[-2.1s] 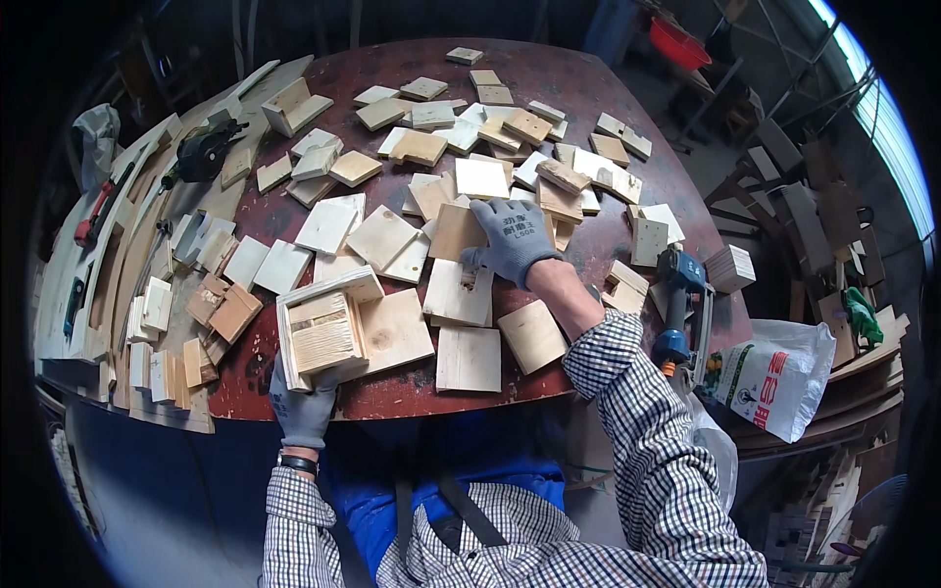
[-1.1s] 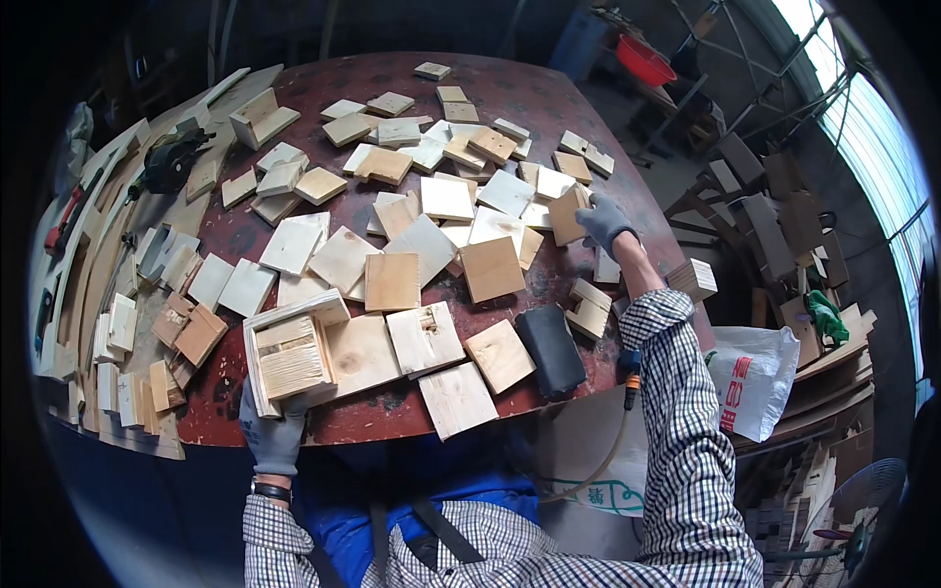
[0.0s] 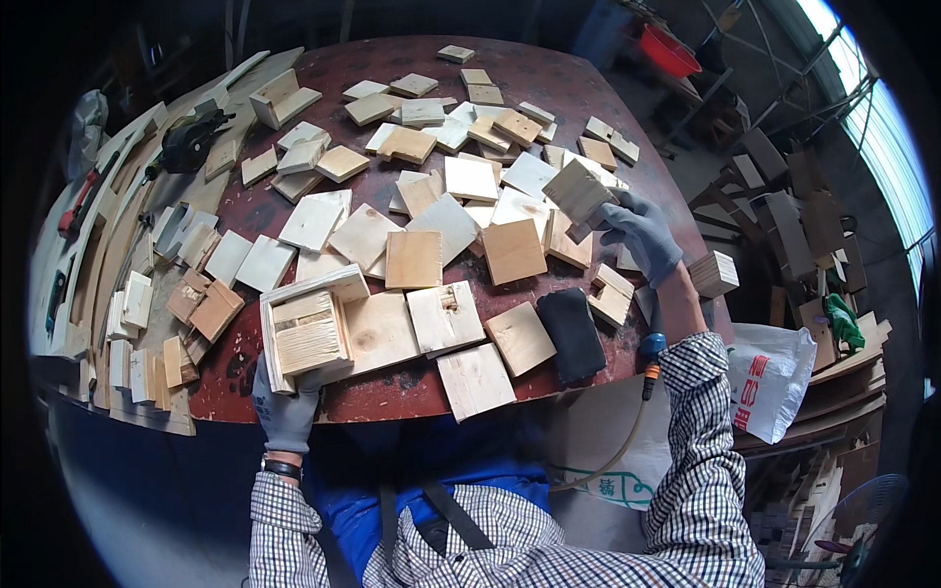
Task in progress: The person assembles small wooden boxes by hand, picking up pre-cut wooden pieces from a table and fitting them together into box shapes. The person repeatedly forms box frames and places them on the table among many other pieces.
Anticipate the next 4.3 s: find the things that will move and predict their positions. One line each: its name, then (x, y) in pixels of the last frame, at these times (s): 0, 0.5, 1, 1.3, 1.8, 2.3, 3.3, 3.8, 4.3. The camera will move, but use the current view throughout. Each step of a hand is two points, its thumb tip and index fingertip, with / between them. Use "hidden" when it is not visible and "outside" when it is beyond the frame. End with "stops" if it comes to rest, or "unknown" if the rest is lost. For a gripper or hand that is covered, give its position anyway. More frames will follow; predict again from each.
small thick brown wood block: (578, 191) (590, 208) stops
plain whitish wood square: (444, 228) (444, 228) (444, 228) (444, 228) (433, 219) (313, 342) (309, 314) (373, 201) (495, 217)
left hand: (323, 371)/(286, 346) (323, 369)/(290, 347) (304, 370)/(275, 347) (311, 373)/(280, 351) (324, 368)/(288, 344) (326, 367)/(286, 333) (318, 364)/(289, 343) (318, 360)/(289, 338) (328, 364)/(290, 338)
right hand: (605, 205)/(597, 196) (609, 221)/(612, 218) (431, 358)/(438, 354) (530, 254)/(535, 240) (453, 236)/(463, 198) (365, 357)/(326, 333) (301, 371)/(279, 316) (367, 235)/(368, 188) (475, 419)/(449, 367)

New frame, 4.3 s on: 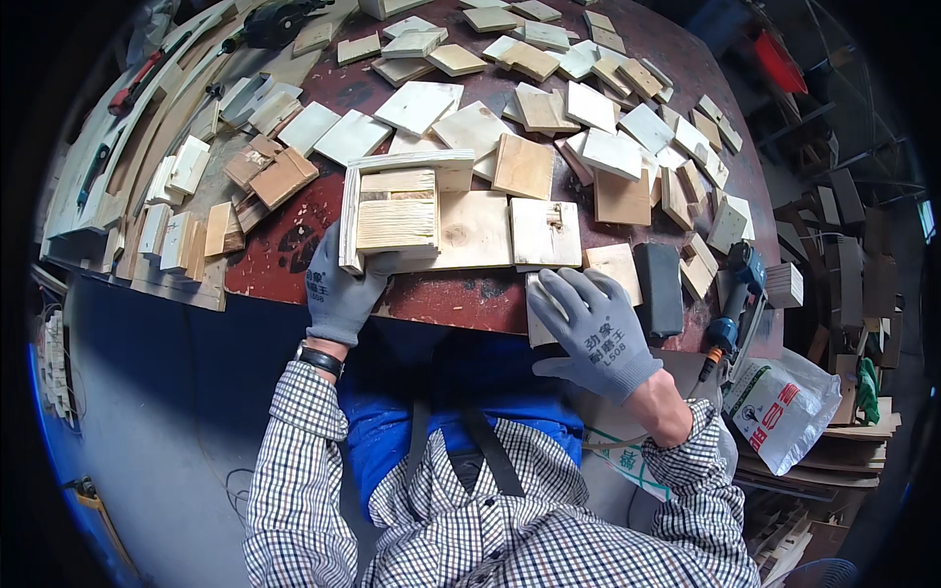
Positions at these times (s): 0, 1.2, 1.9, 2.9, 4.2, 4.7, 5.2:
pale wood square with brown band: (550, 312) (379, 205) (387, 204) (379, 202) (610, 199) stops
left hand: (399, 255)/(362, 220) (370, 250)/(352, 220) (391, 259)/(360, 219) (354, 245)/(330, 220) (391, 263)/(354, 223) stops
right hand: (543, 350)/(535, 287) (331, 393)/(308, 370) (377, 268)/(367, 199) (383, 250)/(407, 174) (575, 113)/(594, 112) (537, 131)/(523, 95) (576, 139)/(570, 138)

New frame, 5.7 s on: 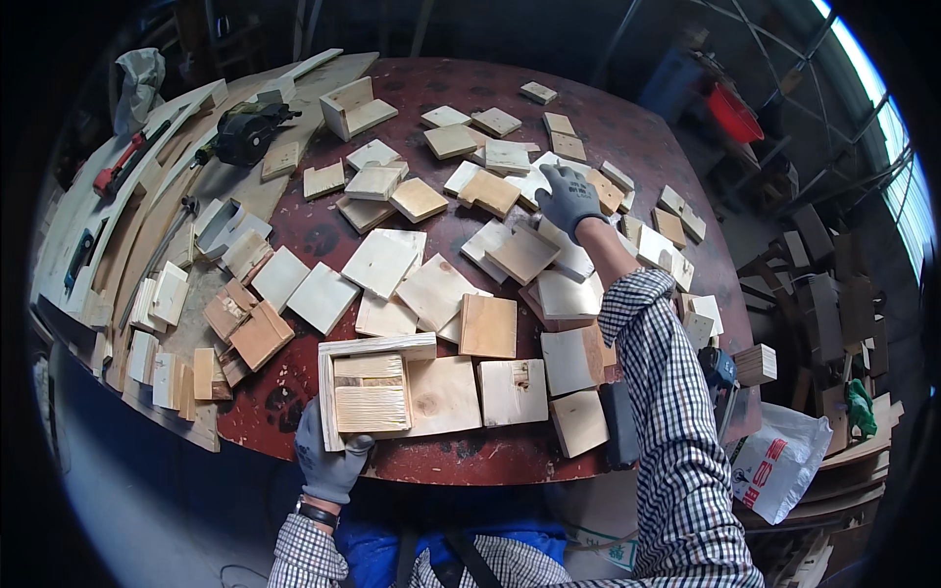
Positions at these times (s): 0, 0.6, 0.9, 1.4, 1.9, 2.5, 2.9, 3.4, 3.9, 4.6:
thick white speckled wood block: (507, 157) (497, 162) (503, 193) (515, 270) stops
white plywood square with brown patch: (656, 247) (656, 247) (656, 247) (656, 247) (654, 245) (653, 242) (678, 224) (665, 231) (610, 272) (377, 390)
tan notched wood block: (490, 194) (490, 194) (484, 214) (457, 251) stops
left hand: (374, 437)/(331, 392) (380, 447)/(335, 402) (382, 445)/(334, 400) (372, 440)/(334, 401) (358, 444)/(323, 406) (344, 440)/(309, 397) (340, 435)/(306, 395) (346, 436)/(310, 395) (364, 431)/(331, 397) (384, 420)/(346, 377)
right hand: (539, 192)/(542, 169) (502, 177)/(510, 173) (522, 212)/(525, 204) (534, 274)/(523, 254) (631, 258)/(642, 234) (652, 260)/(654, 246) (696, 226)/(691, 225) (684, 233)/(682, 234) (641, 281)/(639, 270) (405, 443)/(381, 416)

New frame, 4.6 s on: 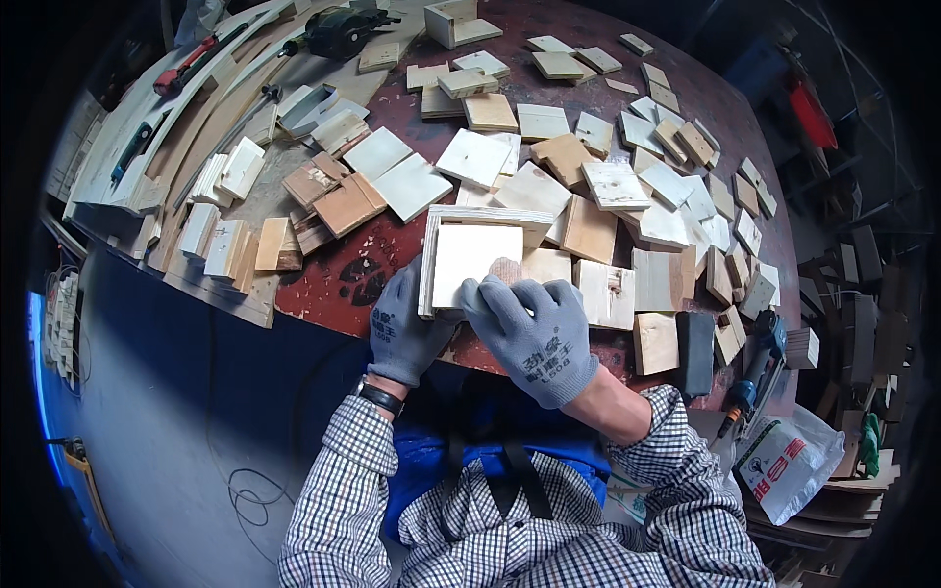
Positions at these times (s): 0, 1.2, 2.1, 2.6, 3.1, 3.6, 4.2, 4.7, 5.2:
stack of plywood squares: (473, 279) (473, 279) (473, 279) (473, 279) (476, 263) (480, 264) (528, 291) stops
white plywood square with brown patch: (476, 265) (480, 252) (480, 252) (480, 252) (465, 245) (473, 255) (502, 295) (507, 297) (492, 298)
left hand: (467, 306)/(434, 256) (464, 299)/(432, 261) (435, 303)/(452, 238) (413, 300)/(438, 239) (408, 298)/(424, 242) (414, 298)/(429, 245) (512, 336)/(477, 289) (514, 342)/(474, 266) (517, 344)/(465, 273)
right hand: (494, 326)/(480, 288) (514, 184)/(517, 155) (471, 320)/(514, 274) (476, 312)/(488, 294) (464, 313)/(479, 284) (476, 294)/(467, 289) (540, 332)/(563, 276) (554, 346)/(577, 281) (558, 351)/(586, 281)

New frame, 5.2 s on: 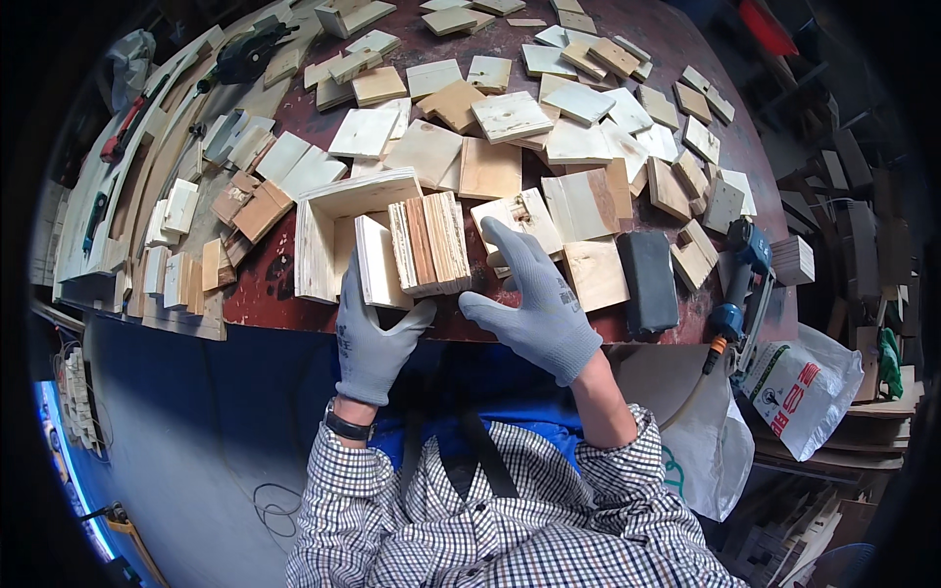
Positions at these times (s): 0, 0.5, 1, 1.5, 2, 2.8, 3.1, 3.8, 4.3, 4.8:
stack of plywood squares: (423, 245) (423, 246) (426, 244) (425, 244) (425, 244) (425, 245) (424, 244) (427, 245) (415, 243) (386, 257)
white plywood square with brown patch: (378, 263) (386, 262) (380, 263) (378, 263) (377, 264) (378, 263) (376, 263) (379, 263) (370, 266) (352, 269)
pale plywood square with knot hole: (518, 225) (518, 225) (518, 225) (517, 226) (538, 249) (561, 288) (573, 290) (577, 282) (540, 225) (412, 233)
left hand: (435, 306)/(369, 246) (440, 308)/(376, 247) (435, 309)/(399, 267) (436, 306)/(396, 266) (435, 309)/(396, 265) (432, 308)/(396, 271) (430, 307)/(393, 270) (434, 306)/(396, 269) (426, 311)/(371, 263) (443, 299)/(359, 258)
right hand: (468, 304)/(493, 224) (578, 260)/(593, 202) (497, 263)/(557, 221) (504, 256)/(559, 198) (505, 275)/(563, 204) (537, 308)/(570, 258) (532, 311)/(561, 261) (591, 292)/(589, 268) (476, 246)/(488, 223) (437, 286)/(449, 227)

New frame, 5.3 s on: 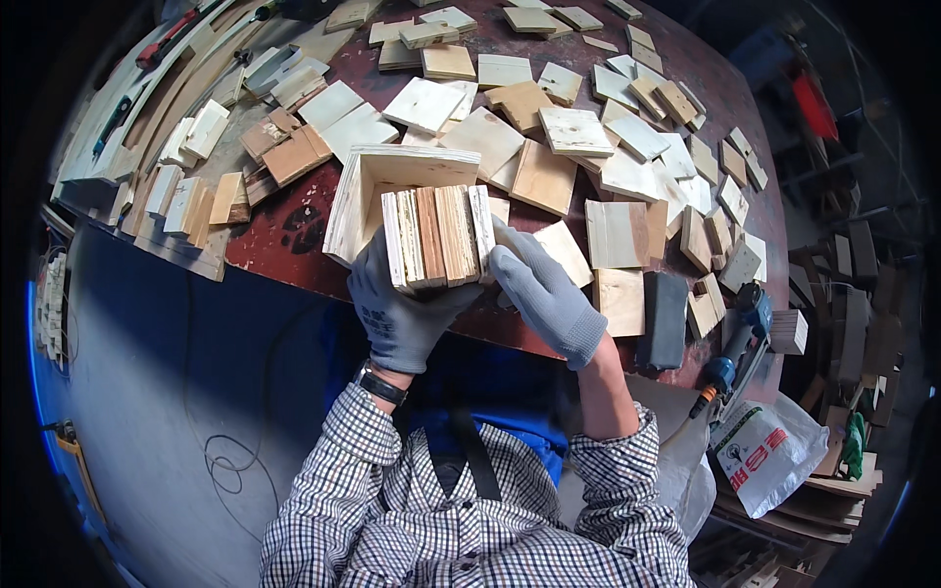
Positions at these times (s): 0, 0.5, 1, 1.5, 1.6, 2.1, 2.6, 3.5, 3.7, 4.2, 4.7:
stack of plywood squares: (431, 237) (429, 239) (431, 236) (434, 238) (432, 239) (431, 238) (429, 239) (429, 241) (426, 255) (436, 257) (439, 249)
white plywood square with brown patch: (393, 241) (391, 241) (395, 239) (398, 241) (397, 242) (394, 241) (392, 244) (391, 245) (387, 259) (392, 266) (400, 259)
pale plywood square with knot hole: (481, 232) (504, 213) (525, 242) (485, 225) (483, 227) (483, 233) (478, 226) (478, 228) (476, 242) (487, 247) (491, 239)
left hand: (474, 287)/(392, 227) (474, 287)/(396, 226) (469, 285)/(395, 228) (475, 292)/(393, 230) (473, 291)/(391, 231) (476, 288)/(394, 227) (478, 290)/(394, 232) (475, 287)/(395, 235) (473, 297)/(399, 238) (473, 303)/(398, 247) (481, 294)/(394, 239)
right hand: (498, 258)/(495, 224) (510, 260)/(511, 221) (529, 213)/(550, 242) (477, 188)/(497, 218) (475, 189)/(497, 221) (479, 214)/(495, 231) (468, 225)/(489, 208) (461, 233)/(494, 218) (462, 247)/(493, 231) (498, 219)/(495, 224) (485, 233)/(498, 165)

